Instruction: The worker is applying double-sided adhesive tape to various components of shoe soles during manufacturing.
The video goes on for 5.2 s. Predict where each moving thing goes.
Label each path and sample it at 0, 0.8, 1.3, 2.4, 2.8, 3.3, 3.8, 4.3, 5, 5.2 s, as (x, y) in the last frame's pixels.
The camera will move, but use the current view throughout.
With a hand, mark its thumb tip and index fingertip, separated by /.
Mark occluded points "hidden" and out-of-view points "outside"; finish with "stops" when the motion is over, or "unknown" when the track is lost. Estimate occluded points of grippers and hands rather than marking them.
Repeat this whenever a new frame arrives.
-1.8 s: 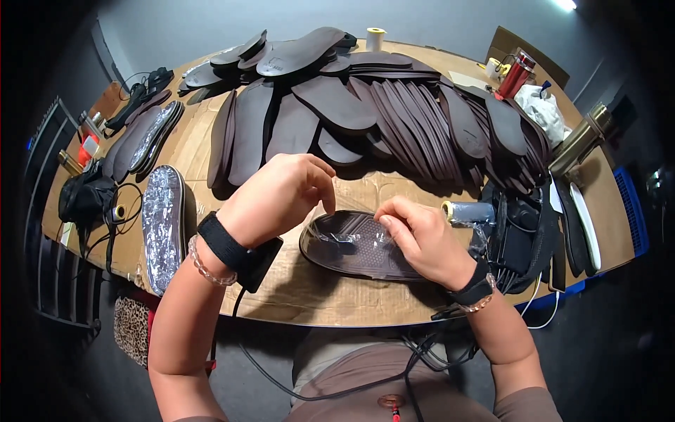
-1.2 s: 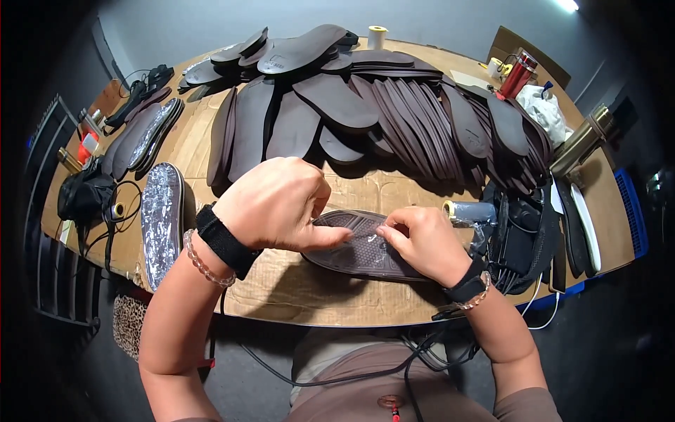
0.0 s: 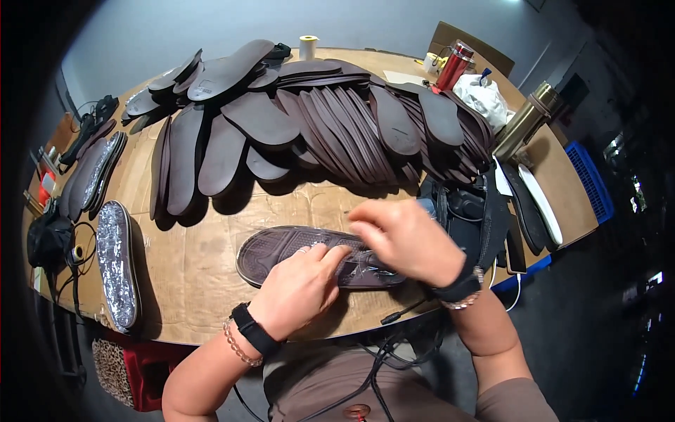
clear adhesive tape strip: (353, 260) (359, 254) (360, 255) (358, 257) (360, 255) (361, 255) (382, 251) (393, 250) stops
left hand: (332, 284)/(346, 252) (338, 273)/(351, 242) (338, 274)/(354, 227) (339, 274)/(358, 230) (339, 274)/(359, 230) (338, 271)/(356, 235) (379, 257)/(379, 240) (394, 245)/(383, 239) (393, 251)/(382, 249) (390, 255)/(380, 252)
right hand: (355, 226)/(359, 223) (410, 224)/(417, 235) (410, 231)/(415, 238) (403, 220)/(409, 217) (408, 219)/(409, 220) (408, 238)/(418, 244) (407, 233)/(413, 243) (409, 239)/(411, 244) (408, 257)/(416, 252) (408, 262)/(415, 257)

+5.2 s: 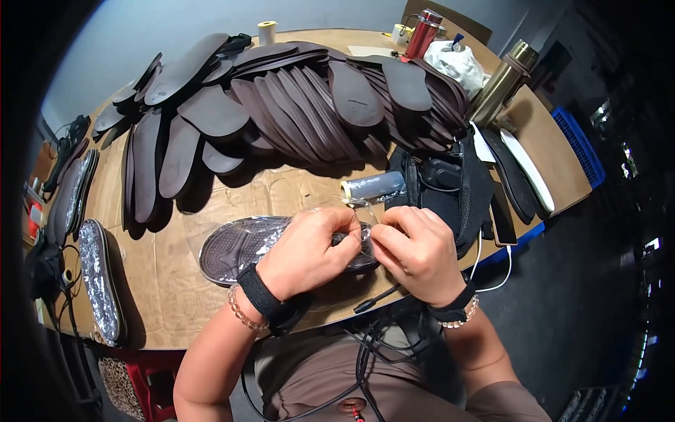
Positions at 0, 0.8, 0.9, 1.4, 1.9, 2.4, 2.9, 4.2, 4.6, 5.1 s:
clear adhesive tape strip: (364, 232) (360, 239) stops
left hand: (356, 237)/(347, 234) (346, 226)/(350, 228) (346, 223)/(349, 222) (360, 209)/(353, 223) (362, 215)/(360, 228) (361, 227)/(354, 233) (359, 228)/(352, 238) (364, 216)/(357, 230) (358, 214)/(356, 224) (360, 213)/(353, 210)
right hand: (377, 243)/(382, 237) (375, 242)/(381, 228) (375, 240)/(380, 227) (370, 247)/(366, 228) (371, 230)/(376, 224) (368, 231)/(375, 228) (375, 224)/(384, 225) (372, 227)/(376, 225) (373, 225)/(378, 225) (373, 221)/(380, 219)

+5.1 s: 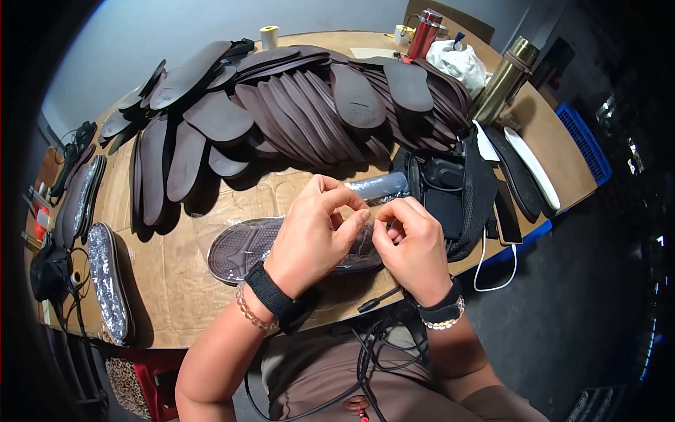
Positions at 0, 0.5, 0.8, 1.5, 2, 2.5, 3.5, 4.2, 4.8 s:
clear adhesive tape strip: (358, 242) (351, 241) (360, 241) (357, 242) (347, 238) (357, 245) (356, 243) (339, 238) (292, 247)
left hand: (362, 214)/(354, 211) (340, 206)/(340, 195) (365, 220)/(354, 220) (366, 213)/(355, 219) (358, 198)/(352, 211) (364, 221)/(353, 225) (361, 218)/(351, 227) (324, 217)/(316, 185) (236, 235)/(231, 221)

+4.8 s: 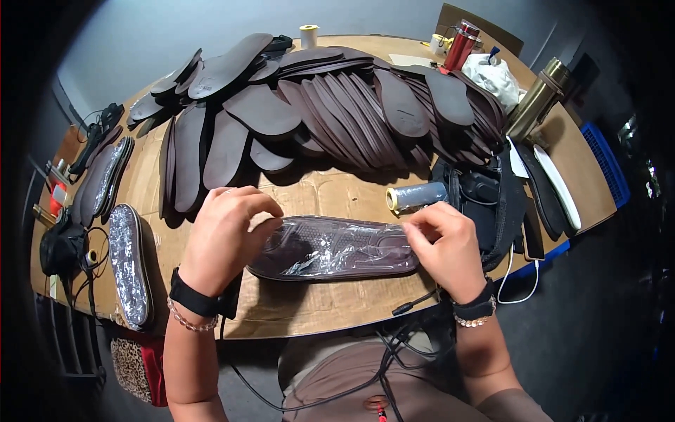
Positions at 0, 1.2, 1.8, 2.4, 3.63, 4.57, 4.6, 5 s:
clear adhesive tape strip: (334, 246) (312, 245) (338, 244) (320, 242) (328, 250) (326, 250) (326, 251) (326, 243)
left hand: (277, 230)/(274, 215) (256, 193)/(250, 201) (259, 206)/(264, 187) (369, 258)/(386, 234) (269, 273)/(272, 259) (294, 304)/(263, 254) (294, 305)/(262, 255) (302, 312)/(277, 262)
right hand: (406, 229)/(414, 224) (334, 270)/(335, 234) (393, 197)/(397, 196) (393, 204)/(395, 201) (398, 254)/(397, 245) (401, 277)/(394, 246) (401, 278)/(393, 246) (305, 327)/(306, 266)

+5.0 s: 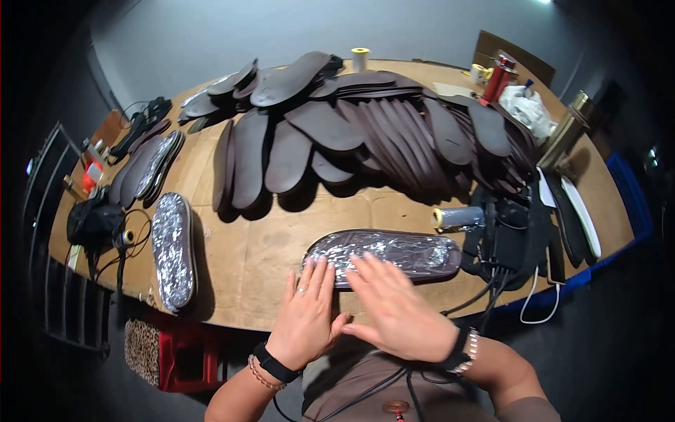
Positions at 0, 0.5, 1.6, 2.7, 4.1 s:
brown shoe sole: (380, 256) (385, 257) (362, 272) (360, 273) (333, 270)
clear adhesive tape strip: (378, 252) (386, 255) (361, 271) (356, 274) (330, 270)
left hand: (345, 314)/(329, 265) (334, 314)/(321, 266) (433, 333)/(431, 283) (349, 284)/(305, 245) (324, 291)/(286, 254)
right hand: (350, 325)/(358, 271) (403, 308)/(416, 257) (433, 325)/(432, 291) (432, 318)/(438, 280) (386, 332)/(404, 280)

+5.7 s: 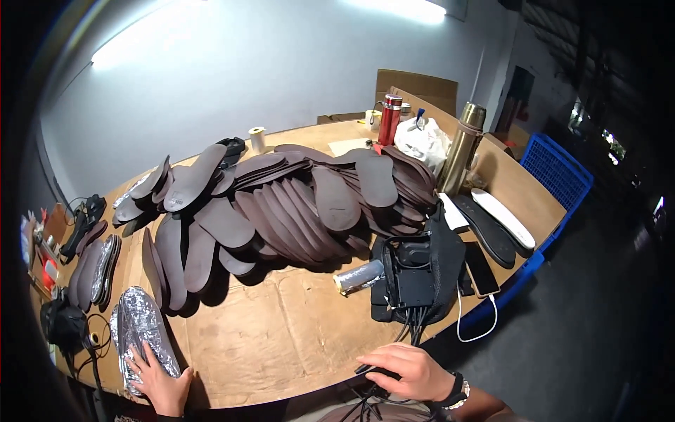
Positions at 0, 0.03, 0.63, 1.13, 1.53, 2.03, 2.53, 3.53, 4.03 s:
brown shoe sole: (334, 198) (334, 198) (334, 198) (329, 195) (345, 197) (281, 324) (286, 350) (257, 340) (257, 340)
tape roll with yellow core: (359, 277) (359, 277) (359, 277) (359, 277) (359, 277) (359, 277) (355, 281) (338, 378) (355, 373)
left hand: (182, 377)/(137, 345) (182, 380)/(138, 344) (176, 370)/(147, 347) (210, 378)/(189, 352) (250, 391)/(228, 360) (250, 364)/(187, 326) (224, 379)/(206, 363) (318, 374)/(313, 367) (311, 369)/(312, 371)
right hand: (368, 376)/(360, 356) (372, 373)/(364, 354) (453, 296)/(445, 292) (338, 243)/(330, 202) (376, 192)/(375, 191) (354, 302)/(343, 296) (360, 284)/(340, 269) (337, 385)/(320, 346) (339, 381)/(332, 346)

